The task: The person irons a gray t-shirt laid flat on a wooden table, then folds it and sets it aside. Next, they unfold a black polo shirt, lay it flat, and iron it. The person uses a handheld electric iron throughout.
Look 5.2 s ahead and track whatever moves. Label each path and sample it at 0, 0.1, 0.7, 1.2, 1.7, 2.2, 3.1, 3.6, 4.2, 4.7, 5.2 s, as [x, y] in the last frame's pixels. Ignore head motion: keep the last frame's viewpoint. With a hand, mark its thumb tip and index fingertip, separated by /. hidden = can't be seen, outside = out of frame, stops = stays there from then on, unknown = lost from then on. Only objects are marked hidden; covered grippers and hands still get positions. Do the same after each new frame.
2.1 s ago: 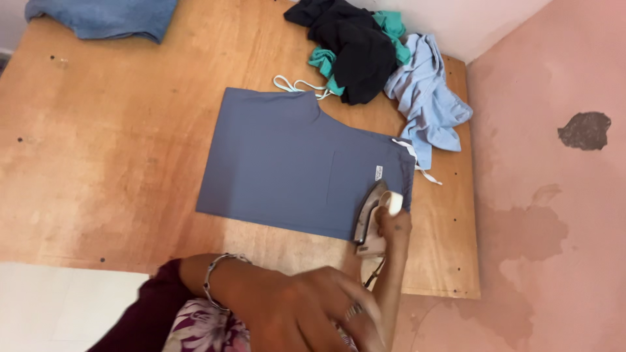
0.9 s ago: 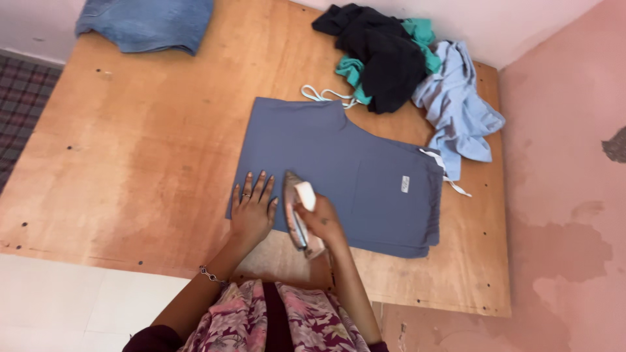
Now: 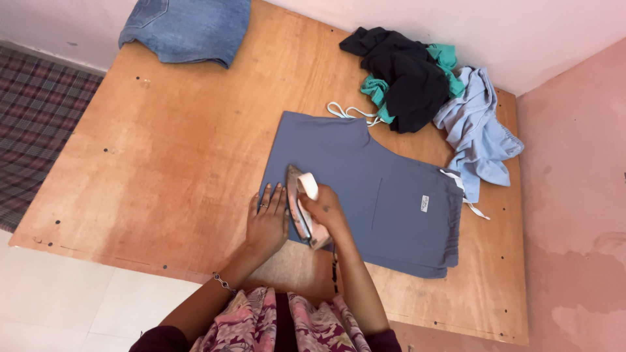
electric iron with white handle: [304, 206] [302, 202] [297, 152] [283, 215] [378, 217] [404, 232] [396, 208] [405, 217] [425, 217] [441, 213] [435, 257]
left hand: [286, 213]/[282, 190] [286, 213]/[281, 190] [280, 206]/[265, 181] [250, 197]/[233, 178] [344, 210]/[342, 186] [349, 213]/[346, 191] stops
right hand: [304, 196]/[305, 198] [302, 190]/[304, 192] [295, 135]/[296, 142] [281, 207]/[285, 203] [382, 205]/[384, 204] [407, 216]/[405, 227] [399, 192]/[402, 196] [410, 199]/[410, 212] [433, 198]/[431, 214] [453, 197]/[455, 205] [446, 246]/[447, 252]

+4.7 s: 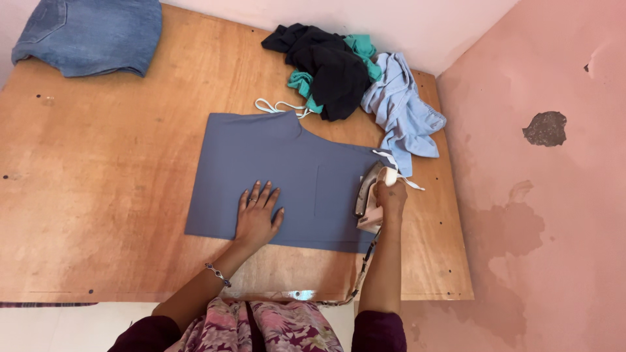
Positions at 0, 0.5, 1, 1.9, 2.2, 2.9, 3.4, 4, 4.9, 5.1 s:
electric iron with white handle: [373, 198] [370, 238] [373, 205] [269, 217] [343, 227] [229, 215] [251, 151] [343, 230] [436, 250] [433, 248]
folded gray-blue garment: [291, 183] [291, 183] [291, 183] [291, 183] [291, 183] [291, 183] [291, 183] [291, 183] [291, 183] [280, 190]
left hand: [280, 209]/[276, 189] [281, 211]/[277, 190] [280, 210]/[276, 190] [241, 185]/[239, 172] [244, 185]/[249, 177] [206, 193]/[204, 181] [220, 199]/[215, 182] [217, 201]/[213, 185] [197, 170]/[174, 162] [200, 166]/[189, 162]
right hand: [381, 181]/[384, 188] [378, 228]/[380, 233] [376, 191]/[376, 201] [277, 208]/[280, 208] [356, 218]/[356, 227] [249, 208]/[251, 207] [272, 139]/[277, 146] [358, 218]/[364, 223] [445, 241]/[439, 246] [449, 248]/[451, 255]

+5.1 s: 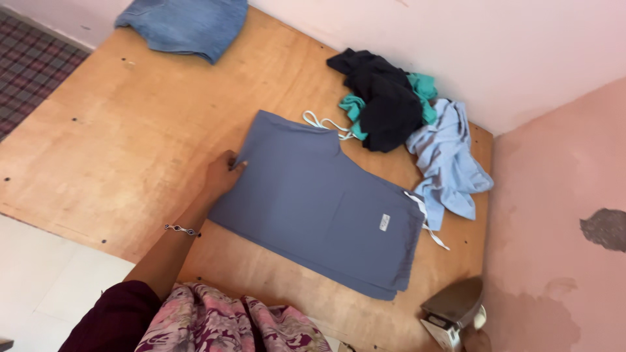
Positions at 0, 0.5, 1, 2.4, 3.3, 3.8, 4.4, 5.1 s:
electric iron with white handle: [454, 310] [426, 298] stops
folded gray-blue garment: [313, 205] [281, 191] outside [179, 43] stops
black polo shirt: [390, 112] [390, 112] [390, 112] [370, 132] [297, 183] [260, 215] [296, 225] [250, 249]
left hand: [246, 164]/[237, 158] [247, 114]/[253, 94] [184, 26]/[170, 2] [289, 195]/[290, 174] [274, 216]/[279, 202] [194, 215]/[218, 220] [232, 220]/[233, 212] [168, 181]/[178, 175]
right hand: [470, 317]/[471, 325] [373, 228]/[382, 222] [253, 216]/[256, 205] [361, 160]/[385, 162] [308, 238]/[310, 232] [357, 209]/[353, 205] [337, 263]/[346, 240] [354, 247]/[354, 243]

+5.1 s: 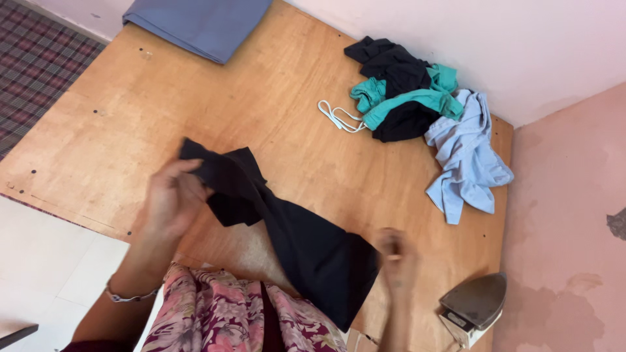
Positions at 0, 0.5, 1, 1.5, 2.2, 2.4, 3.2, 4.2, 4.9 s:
black polo shirt: [289, 235] [283, 221] [305, 218] [315, 195] [369, 91] [337, 176] [320, 197] [314, 202] [314, 202]
left hand: [194, 163]/[204, 157] [170, 170]/[190, 160] [180, 176]/[198, 167] [227, 100]/[242, 96] outside [186, 154]/[180, 135] [244, 111]/[232, 104] [252, 181]/[241, 155] [289, 125]/[283, 115]
right hand: [382, 236]/[382, 231] [332, 240]/[333, 249] [311, 248]/[329, 240] [325, 286]/[337, 266] [568, 229]/[568, 210] [466, 289]/[464, 273] [407, 233]/[428, 229] [377, 259]/[396, 251] [398, 225]/[406, 221]

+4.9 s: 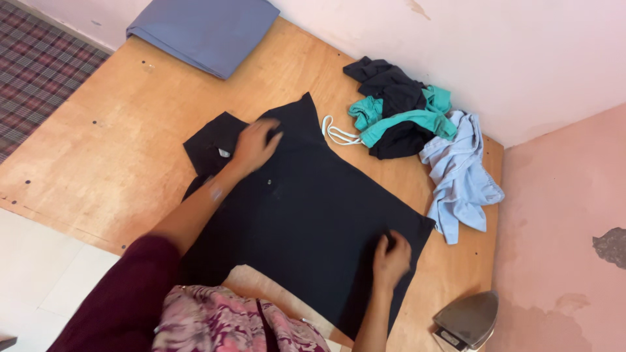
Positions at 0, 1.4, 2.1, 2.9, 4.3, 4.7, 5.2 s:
electric iron with white handle: [467, 322] [467, 322] [467, 322] [467, 322] [480, 338] [436, 315] [447, 261]
left hand: [278, 136]/[273, 126] [279, 177]/[284, 152] [244, 198]/[244, 173] [284, 172]/[281, 149] [326, 244]/[327, 222] [338, 244]/[339, 221] [337, 244]/[338, 221]
right hand: [383, 238]/[391, 233] [333, 196]/[342, 183] [357, 261]/[380, 251] [386, 228]/[407, 223] [458, 347]/[463, 331] [365, 280]/[373, 282] [442, 237]/[444, 254]

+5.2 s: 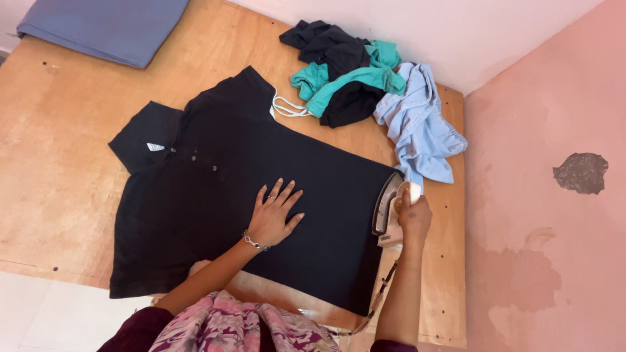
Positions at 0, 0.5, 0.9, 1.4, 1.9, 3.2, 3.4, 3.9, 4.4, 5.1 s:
electric iron with white handle: [392, 208] [376, 214] [373, 215] [368, 234] [387, 215] [354, 196] [359, 187] [314, 168] [295, 184] [326, 253]
left hand: [302, 215]/[299, 192] [294, 218]/[293, 193] [329, 293]/[342, 260] [331, 311]/[341, 300] [316, 264]/[320, 235] [373, 191]/[374, 168] [378, 178]/[381, 153] [333, 154]/[324, 131] [317, 171]/[315, 159] [352, 258]/[359, 244]
right hand: [403, 189]/[408, 205] [383, 193]/[391, 201] [381, 193]/[390, 206] [371, 215]/[380, 227] [393, 198]/[401, 211] [348, 244]/[365, 229] [352, 237]/[367, 223] [357, 233]/[371, 219] [358, 231]/[373, 217] [395, 236]/[390, 224]

